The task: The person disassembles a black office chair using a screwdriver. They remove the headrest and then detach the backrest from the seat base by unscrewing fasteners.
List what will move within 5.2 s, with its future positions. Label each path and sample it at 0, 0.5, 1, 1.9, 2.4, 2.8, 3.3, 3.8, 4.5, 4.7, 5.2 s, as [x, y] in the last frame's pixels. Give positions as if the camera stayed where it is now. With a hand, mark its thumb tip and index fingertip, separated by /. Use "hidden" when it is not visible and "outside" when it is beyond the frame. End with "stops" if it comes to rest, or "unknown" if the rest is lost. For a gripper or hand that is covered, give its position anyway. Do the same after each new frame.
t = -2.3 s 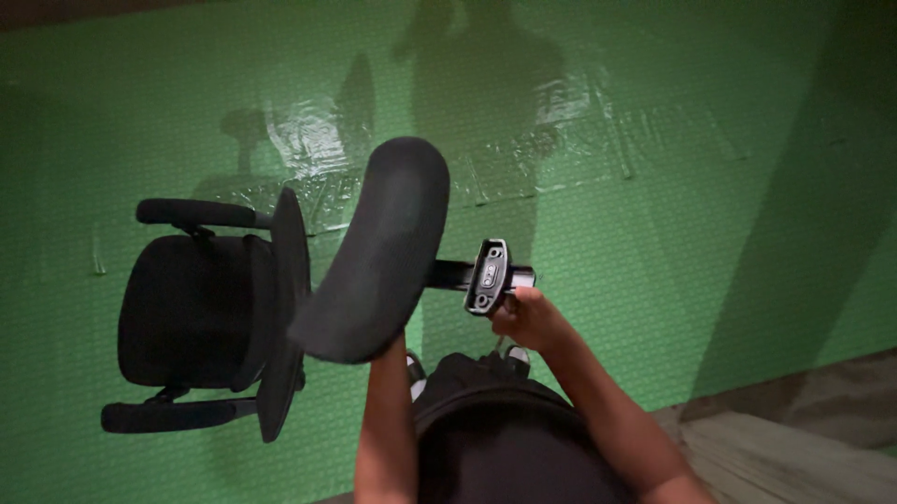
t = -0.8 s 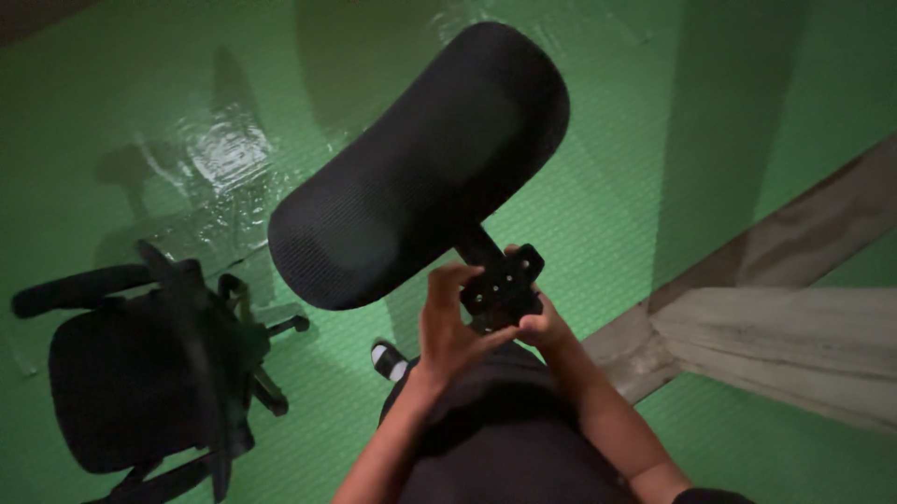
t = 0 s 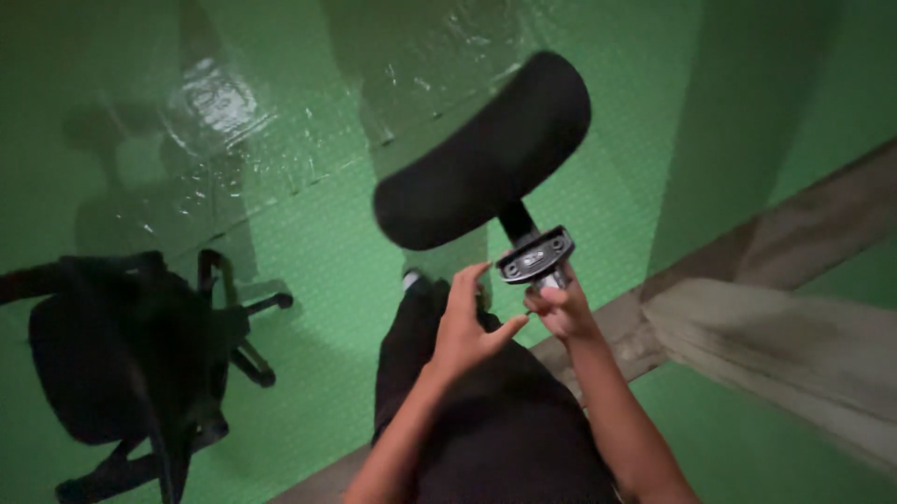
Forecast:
black chair headrest: [488, 161] [501, 201] [461, 222] [500, 217] stops
black office chair: [126, 367] [126, 367] [126, 367] [126, 367] [126, 367] [126, 367] [126, 367] [126, 367] outside outside [113, 483]
thin metal hex key screwdriver: [530, 308] [511, 293] [487, 271] [483, 280] [509, 285] [447, 305] [400, 313] [367, 323] [299, 331] [292, 338] [293, 337]
left hand: [521, 320]/[487, 266] [491, 300]/[483, 291] [478, 266]/[474, 263] [468, 276]/[464, 276] [514, 301]/[511, 299] [463, 328]/[457, 325] [275, 432]/[222, 473] [275, 386]/[213, 398] [275, 462]/[229, 472] [209, 494]/outside [279, 390]/[211, 404]
right hand: [548, 293]/[545, 242] [532, 259]/[534, 270] [498, 252]/[490, 258] [480, 247]/[479, 250] [502, 262]/[492, 264] [433, 293]/[424, 309] [380, 304]/[381, 317] [346, 315]/[346, 322] [283, 331]/[283, 336] [274, 342]/[276, 346] [274, 342]/[277, 342]

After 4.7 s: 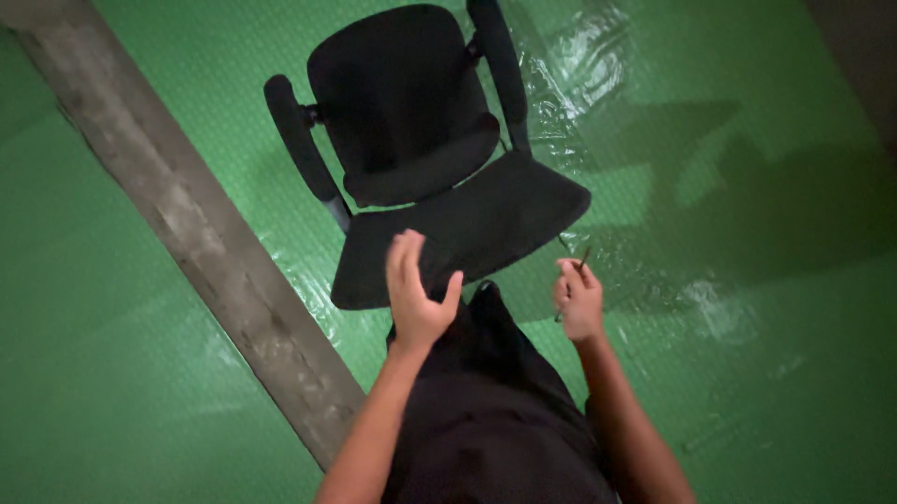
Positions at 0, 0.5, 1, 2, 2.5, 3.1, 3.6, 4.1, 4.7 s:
black office chair: [421, 154] [439, 162] [446, 168] [456, 232] [436, 226] [433, 235] [396, 248] [364, 240] [350, 226]
thin metal hex key screwdriver: [573, 283] [576, 285] [586, 263] [588, 433] [535, 450] [476, 320] [433, 308] [428, 293] [414, 298]
left hand: [464, 276]/[424, 242] [537, 294]/[518, 232] [487, 322]/[486, 273] [430, 369]/[424, 338] [430, 378]/[429, 342] [445, 331]/[452, 290] [423, 307]/[428, 273] [405, 297]/[406, 261] [389, 304]/[389, 258]
right hand: [566, 265]/[559, 265] [568, 266]/[565, 267] [561, 263]/[574, 265] [587, 419]/[583, 415] [522, 442]/[518, 440] [458, 327]/[459, 319] [416, 304]/[421, 293] [398, 292]/[415, 272] [381, 298]/[397, 280]

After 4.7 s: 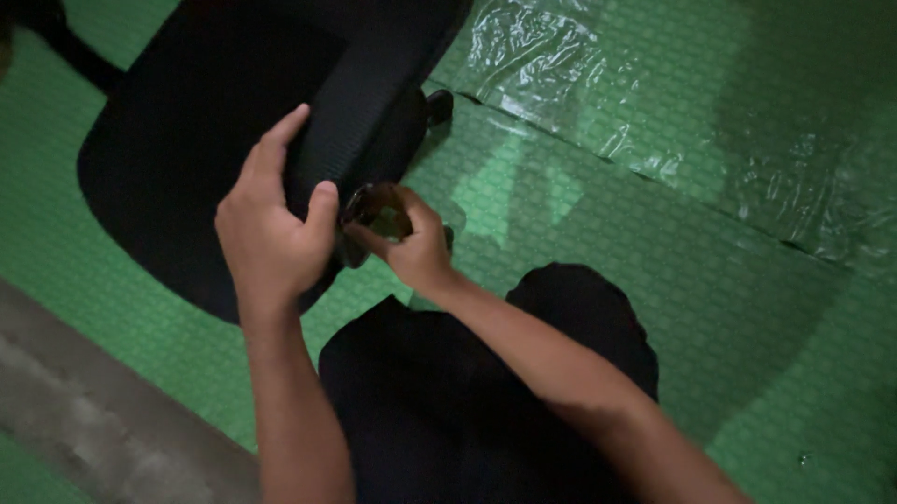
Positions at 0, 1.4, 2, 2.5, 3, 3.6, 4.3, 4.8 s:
black office chair: [252, 112] [252, 112] [264, 137] [345, 156] [368, 142] [357, 155] [345, 142] [368, 145]
thin metal hex key screwdriver: [404, 217] hidden [469, 196] [605, 195] [617, 199] [602, 193] [616, 179] [678, 252]
small black plastic cap: hidden hidden hidden hidden hidden [570, 166] [589, 162] [664, 266]
left hand: [333, 194]/[298, 109] [320, 202]/[289, 117] [300, 275]/[253, 189] [502, 210]/[470, 145] [557, 184]/[517, 155] [548, 181]/[521, 153] [544, 187]/[517, 150] [556, 121]/[555, 112]
right hand: [352, 232]/[366, 196] [331, 232]/[341, 165] [431, 192]/[433, 189] [564, 179]/[573, 156] [578, 176]/[592, 161] [552, 176]/[584, 159] [578, 166]/[607, 174] [654, 263]/[661, 263]

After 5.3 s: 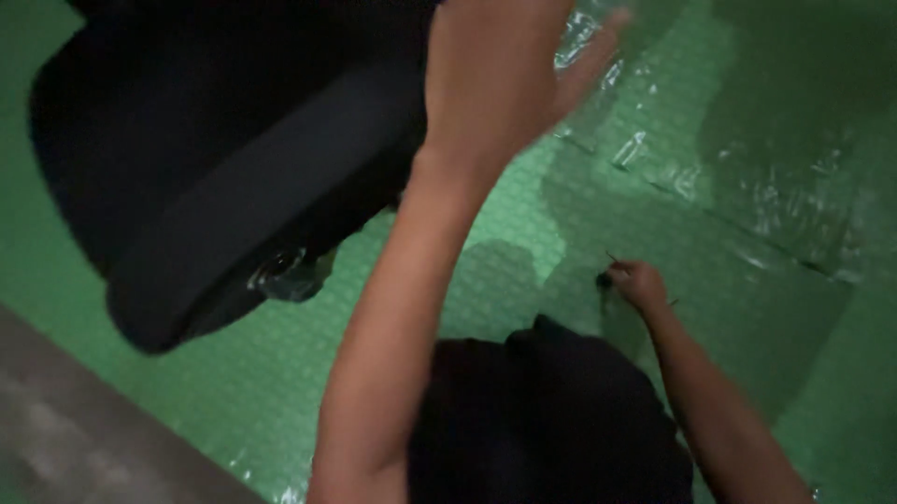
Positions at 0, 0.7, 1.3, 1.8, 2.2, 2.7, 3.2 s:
thin metal hex key screwdriver: [634, 276] [403, 198] [285, 43] [294, 40] [305, 36] [325, 32] [324, 18]
small black plastic cap: [604, 280] [468, 154] stops
left hand: [615, 65]/[599, 30] [317, 236]/[280, 191] [195, 33]/outside [227, 37]/outside [231, 32]/outside [239, 31]/outside [250, 44]/outside
right hand: [606, 265]/[609, 259] [369, 220]/[371, 202] [238, 45]/[238, 9] [241, 49]/[262, 10] [256, 46]/[269, 30] [270, 22]/[285, 30] [279, 25]/[285, 39]

